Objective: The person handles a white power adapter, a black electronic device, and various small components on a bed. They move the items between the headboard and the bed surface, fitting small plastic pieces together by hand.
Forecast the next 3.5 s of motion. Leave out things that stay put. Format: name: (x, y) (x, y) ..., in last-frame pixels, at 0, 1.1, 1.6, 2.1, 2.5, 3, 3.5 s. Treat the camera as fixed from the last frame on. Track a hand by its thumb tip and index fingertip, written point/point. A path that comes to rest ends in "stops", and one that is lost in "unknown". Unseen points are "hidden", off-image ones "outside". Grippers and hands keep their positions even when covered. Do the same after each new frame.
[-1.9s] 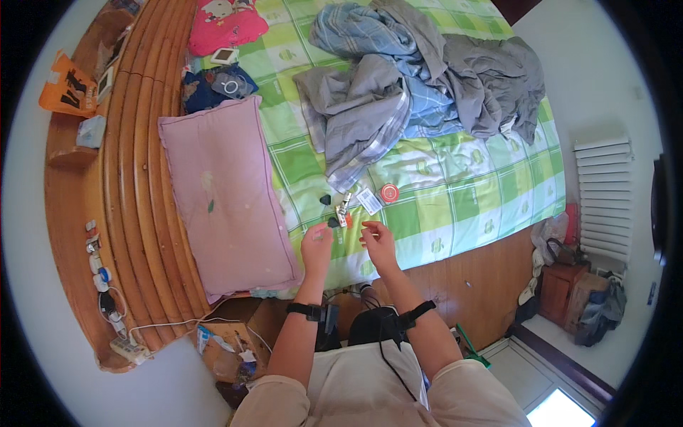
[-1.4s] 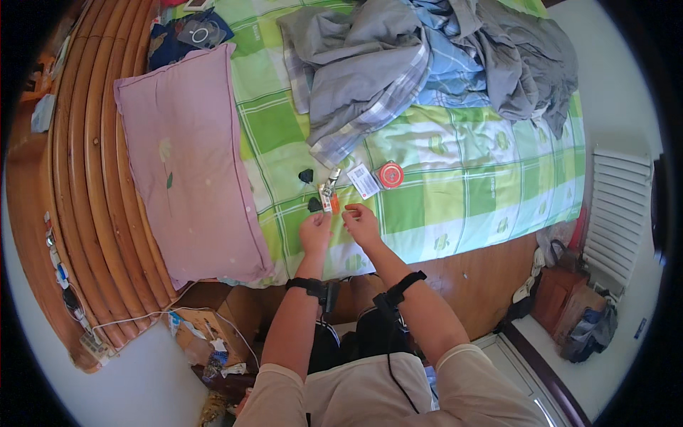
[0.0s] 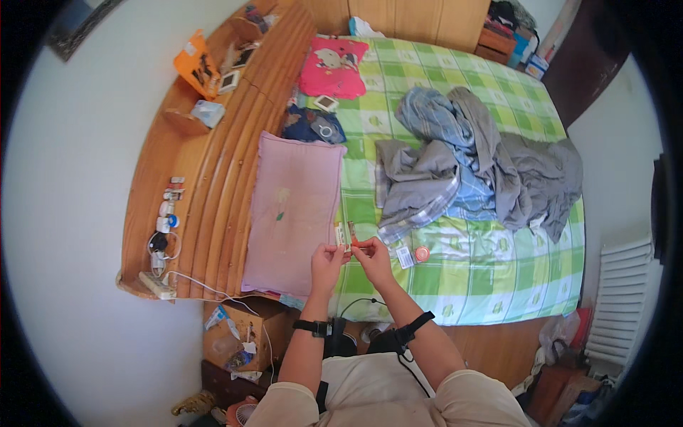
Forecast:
small white ointment tube: (340, 236) (208, 183) (184, 176) stops
small orange and gold tube: (353, 234) (216, 176) (191, 170) (187, 173) (186, 173) stops
left hand: (341, 246)/(340, 249) (216, 191)/(209, 190) (194, 183)/(189, 179) stops
right hand: (353, 248)/(359, 246) (216, 185)/(218, 186) (195, 175)/(198, 176) (195, 176)/(199, 174) (194, 173)/(196, 172) stops

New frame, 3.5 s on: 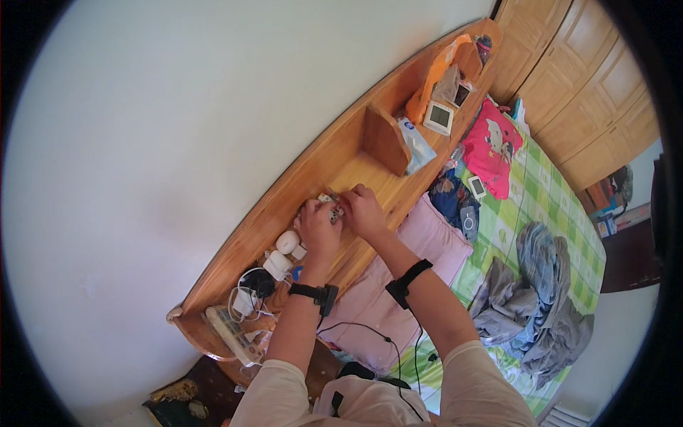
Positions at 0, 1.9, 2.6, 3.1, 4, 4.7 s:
left hand: (337, 218)/(333, 204) (338, 219)/(327, 203) (440, 295)/(436, 283) (455, 356)/(455, 348) (423, 350)/(421, 344) (426, 347)/(421, 346)
right hand: (343, 199)/(345, 194) (356, 204)/(358, 192) (447, 290)/(447, 280) (462, 357)/(463, 351) (425, 355)/(428, 355) (427, 355)/(429, 355)

